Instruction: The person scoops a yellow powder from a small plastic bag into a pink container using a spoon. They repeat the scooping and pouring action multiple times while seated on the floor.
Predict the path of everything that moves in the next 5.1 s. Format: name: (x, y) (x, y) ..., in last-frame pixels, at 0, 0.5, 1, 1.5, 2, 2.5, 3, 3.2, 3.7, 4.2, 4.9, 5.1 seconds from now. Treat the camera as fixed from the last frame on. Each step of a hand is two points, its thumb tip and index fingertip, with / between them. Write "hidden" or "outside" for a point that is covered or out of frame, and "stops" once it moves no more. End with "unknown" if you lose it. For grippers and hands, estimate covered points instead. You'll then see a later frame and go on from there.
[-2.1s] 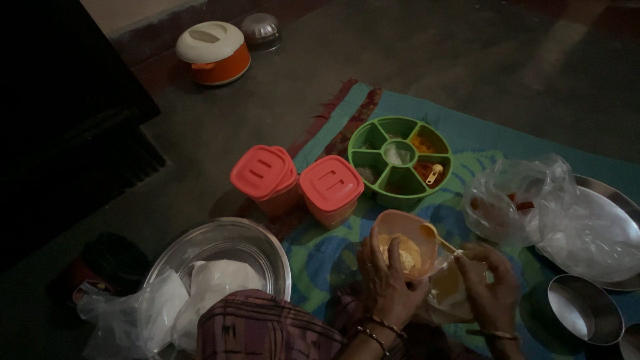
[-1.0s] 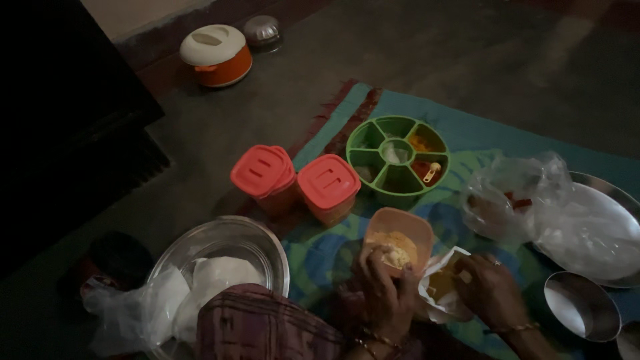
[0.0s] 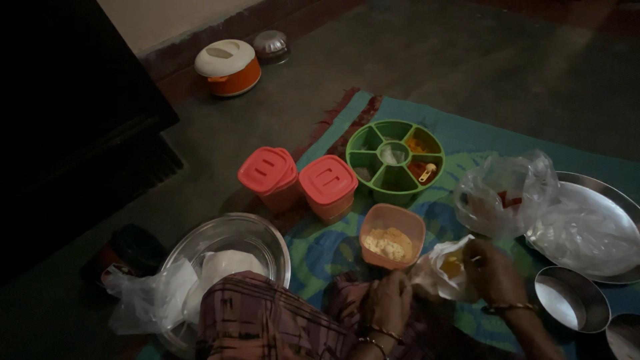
small white bag of yellow powder: (443, 271) (446, 267) (450, 259) (455, 260) (463, 262) (465, 247) (446, 258) (446, 256) (445, 248) (436, 264) stops
left hand: (409, 287)/(403, 283) (422, 282)/(413, 274) (432, 277)/(424, 266) (417, 262)/(415, 256) (442, 288)/(433, 247) (439, 288)/(437, 254) (424, 298)/(421, 277) (422, 290)/(414, 285) (425, 249)/(418, 243) (421, 248)/(411, 230) (420, 258)/(415, 251) (421, 266)/(414, 257)
right hand: (465, 258)/(468, 249) (470, 255)/(473, 243) (470, 255)/(479, 253) (488, 242)/(487, 246) (487, 245)/(486, 252) (490, 242)/(490, 234) (450, 283)/(438, 268) (452, 274)/(447, 260) (438, 276)/(428, 261) (452, 267)/(443, 255) (455, 254)/(455, 243) (461, 258)/(462, 251)

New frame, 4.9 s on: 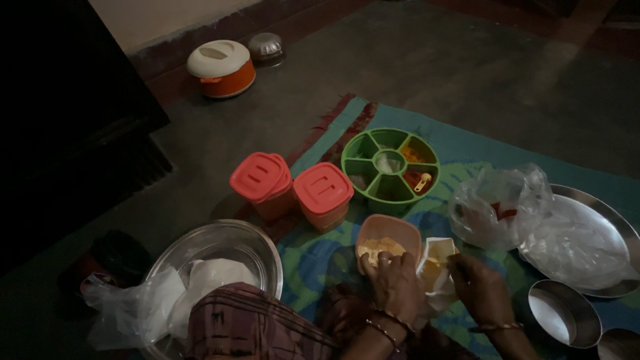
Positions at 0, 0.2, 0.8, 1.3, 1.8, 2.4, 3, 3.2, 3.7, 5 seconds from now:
small yellow spoon: (440, 263) (447, 258) (447, 268) (446, 275) (453, 276) (447, 255) (417, 256) (416, 255) (422, 250) hidden
left hand: (416, 272)/(412, 264) (418, 280)/(410, 271) (420, 276)/(370, 228) stops
right hand: (451, 268)/(452, 257) (458, 272)/(459, 265) (449, 273)/(454, 269) (455, 276)/(461, 274) (468, 274)/(470, 279) (473, 260)/(472, 263) (435, 270)/(437, 262) (433, 271)/(435, 266) (436, 265)/(442, 261) (439, 276)/(443, 276)

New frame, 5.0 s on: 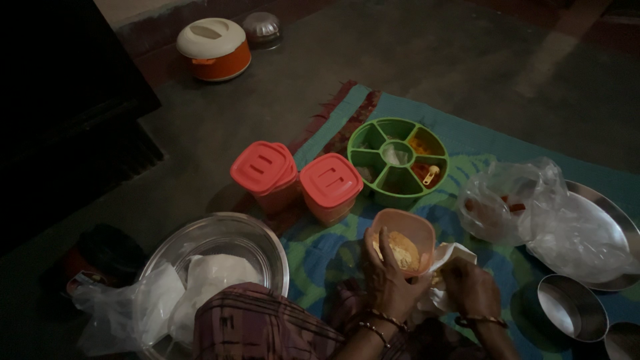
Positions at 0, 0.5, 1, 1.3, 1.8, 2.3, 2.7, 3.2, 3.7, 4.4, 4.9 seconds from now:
small yellow spoon: hidden (450, 274) (460, 274) (466, 263) (429, 254) (422, 249) (421, 246) (421, 245) (429, 241) (463, 270) hidden
right hand: (445, 269)/(448, 270) (458, 275)/(462, 274) (488, 270)/(486, 273) (496, 261)/(493, 265) (446, 254)/(450, 249) (439, 266)/(442, 260) (436, 265)/(440, 258) (435, 261)/(440, 256) (442, 259)/(447, 254) (476, 268)/(483, 264) (448, 268)/(447, 268)

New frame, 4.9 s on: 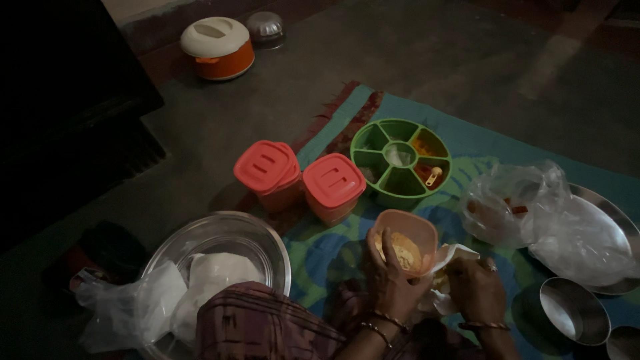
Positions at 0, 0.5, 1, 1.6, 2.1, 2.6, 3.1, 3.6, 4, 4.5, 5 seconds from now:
small yellow spoon: hidden hidden hidden (456, 281) (468, 271) (434, 255) (427, 251) (426, 247) (426, 247) (438, 243) (490, 250)
right hand: (451, 269)/(451, 268) (449, 277)/(449, 271) (442, 278)/(443, 275) (471, 274)/(474, 274) (498, 268)/(495, 271) (453, 252)/(456, 249) (446, 269)/(448, 261) (442, 265)/(445, 258) (440, 264)/(443, 258) (451, 261)/(455, 255) (506, 266)/(512, 265)

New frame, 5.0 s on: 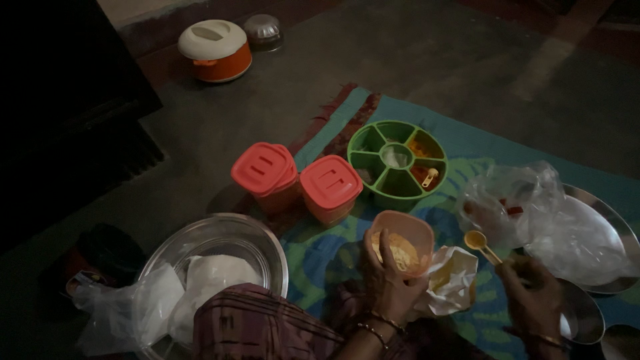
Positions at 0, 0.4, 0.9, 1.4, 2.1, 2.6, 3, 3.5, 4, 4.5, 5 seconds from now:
small yellow spoon: (486, 250) (469, 270) hidden hidden hidden hidden (445, 284) (453, 280) (468, 266) (429, 248) (419, 252)
right hand: (502, 266)/(508, 265) (480, 275)/(487, 275) (457, 273)/(462, 272) (452, 284)/(453, 282) (448, 283)/(445, 279) (436, 283)/(437, 283) (457, 280)/(463, 279) (479, 275)/(480, 277) (504, 267)/(500, 273) (446, 250)/(452, 246) (433, 263)/(433, 261)

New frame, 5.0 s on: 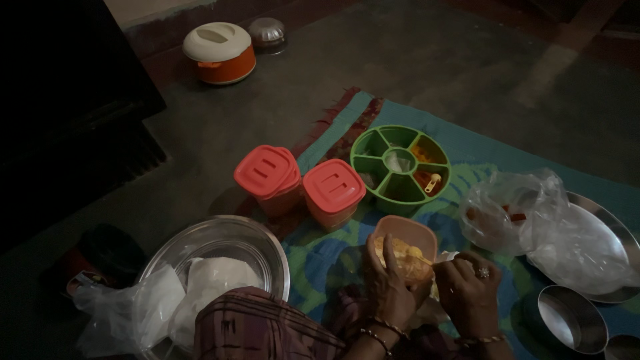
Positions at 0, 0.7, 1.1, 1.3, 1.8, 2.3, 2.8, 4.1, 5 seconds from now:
small yellow spoon: (423, 259) (416, 250) (412, 244) (411, 242) (413, 248) (429, 251) (426, 254) hidden (457, 291)
left hand: (426, 277)/(385, 230) (434, 277)/(385, 230) (426, 280)/(385, 230) (431, 279)/(387, 231) (413, 279)/(384, 227) (428, 280)/(386, 231) (429, 278)/(385, 230) (430, 280)/(386, 230) (430, 286)/(388, 233)
right hand: (437, 270)/(437, 268) (423, 262)/(418, 257) (414, 238)/(414, 236) (427, 235)/(424, 234) (430, 249)/(431, 244) (450, 259)/(456, 251) (446, 267)/(449, 262) (453, 295)/(450, 283) (465, 286)/(469, 277)

